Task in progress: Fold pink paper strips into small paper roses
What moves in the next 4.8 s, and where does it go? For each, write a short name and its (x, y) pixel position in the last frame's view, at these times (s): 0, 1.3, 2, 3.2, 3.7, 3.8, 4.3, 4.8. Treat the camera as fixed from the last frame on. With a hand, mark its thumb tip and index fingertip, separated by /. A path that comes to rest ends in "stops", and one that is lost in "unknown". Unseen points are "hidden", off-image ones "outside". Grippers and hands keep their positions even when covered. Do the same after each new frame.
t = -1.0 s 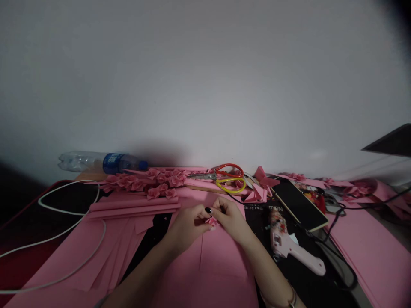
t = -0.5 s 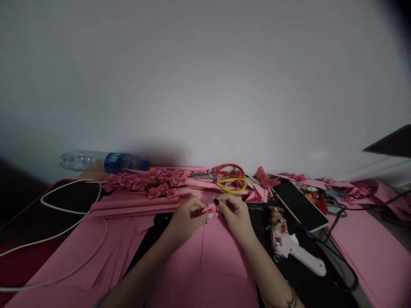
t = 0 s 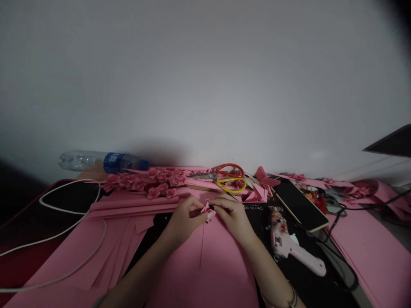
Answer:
small pink paper rose: (208, 211) (208, 214) (208, 217) (213, 224) (213, 215) (212, 213) (207, 210) (208, 213)
left hand: (214, 213)/(203, 211) (213, 218)/(204, 213) (212, 221)/(205, 216) (214, 229)/(212, 224) (216, 218)/(212, 214) (216, 216)/(211, 212) (211, 212)/(209, 210) (212, 216)/(206, 213)
right hand: (214, 206)/(206, 201) (212, 210)/(210, 210) (211, 210)/(209, 210) (213, 212)/(221, 220) (217, 205)/(221, 212) (218, 203)/(219, 209) (218, 200)/(221, 204) (211, 207)/(217, 212)

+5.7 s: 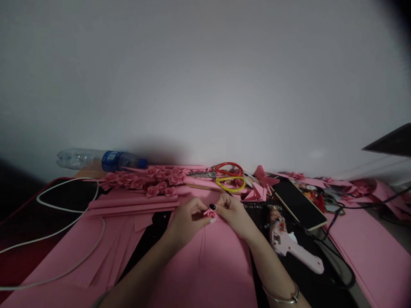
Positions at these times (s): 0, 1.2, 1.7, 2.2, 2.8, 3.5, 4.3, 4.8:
right hand: (211, 204)/(220, 210) (211, 209)/(217, 207) (211, 208)/(216, 211) (210, 207)/(216, 211) (212, 204)/(216, 210) (211, 210)/(209, 212) (211, 210)/(209, 208) (210, 211)/(209, 212)

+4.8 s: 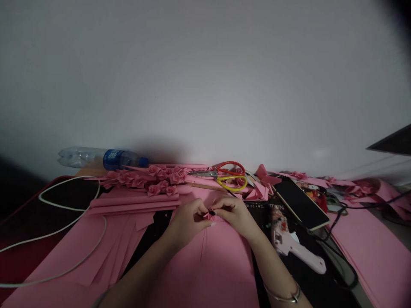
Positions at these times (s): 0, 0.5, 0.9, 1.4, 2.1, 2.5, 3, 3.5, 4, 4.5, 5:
small pink paper rose: (211, 217) (211, 213) (211, 213) (213, 213) (208, 209) (209, 215) (212, 215) (208, 210) (210, 215) (209, 205) (204, 202)
left hand: (212, 220)/(208, 217) (213, 216)/(207, 213) (214, 216)/(208, 211) (216, 216)/(209, 214) (213, 214)/(205, 207) (213, 219)/(209, 217) (214, 217)/(211, 217) (212, 213)/(207, 212) (211, 218)/(207, 216) (213, 211)/(208, 204) (208, 204)/(202, 202)
right hand: (211, 211)/(211, 212) (214, 208)/(213, 210) (214, 205)/(216, 211) (215, 200)/(221, 212) (217, 200)/(216, 200) (209, 208)/(212, 213) (213, 203)/(217, 210) (215, 207)/(205, 203) (212, 211)/(209, 214) (218, 201)/(212, 200) (264, 207)/(256, 198)

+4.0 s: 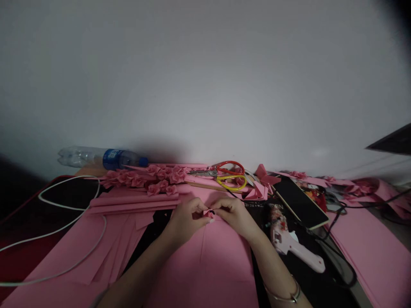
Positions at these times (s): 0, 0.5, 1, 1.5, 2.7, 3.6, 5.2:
small pink paper rose: (209, 214) (208, 204) (204, 202) (208, 206) (213, 214) (212, 213) (210, 210)
pale pink hot glue gun: (287, 241) (287, 241) (287, 241) (287, 241) (254, 219) (252, 220) hidden
left hand: (210, 217)/(207, 215) (212, 210)/(207, 204) (208, 203)/(202, 201) (212, 210)/(205, 205) (216, 222)/(213, 213) (217, 221)/(212, 214) (216, 214)/(209, 210)
right hand: (212, 210)/(209, 213) (217, 200)/(212, 200) (263, 206)/(256, 198) (290, 245)/(290, 224) (244, 229)/(246, 229) (245, 229)/(246, 235) unknown

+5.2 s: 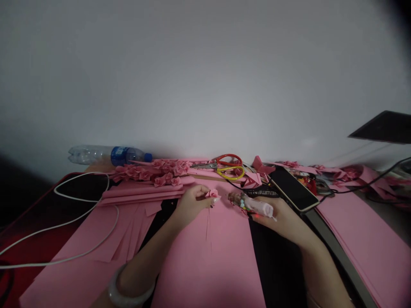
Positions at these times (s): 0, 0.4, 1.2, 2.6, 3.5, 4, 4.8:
left hand: (218, 198)/(212, 195) (218, 197)/(211, 194) (219, 201)/(212, 194) (214, 191)/(214, 197) (214, 194)/(210, 203) (215, 198)/(215, 202) (210, 202)/(212, 201)

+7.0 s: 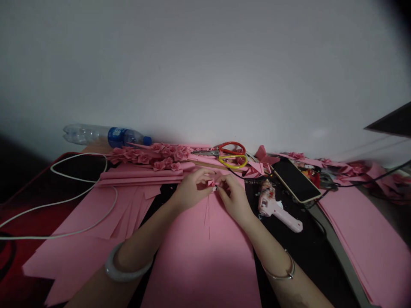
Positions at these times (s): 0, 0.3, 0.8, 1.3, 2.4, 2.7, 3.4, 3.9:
left hand: (215, 187)/(216, 174) (214, 188)/(217, 173) (215, 188)/(219, 172) (209, 174)/(214, 171) (213, 179)/(212, 188) (213, 180)/(216, 185) stops

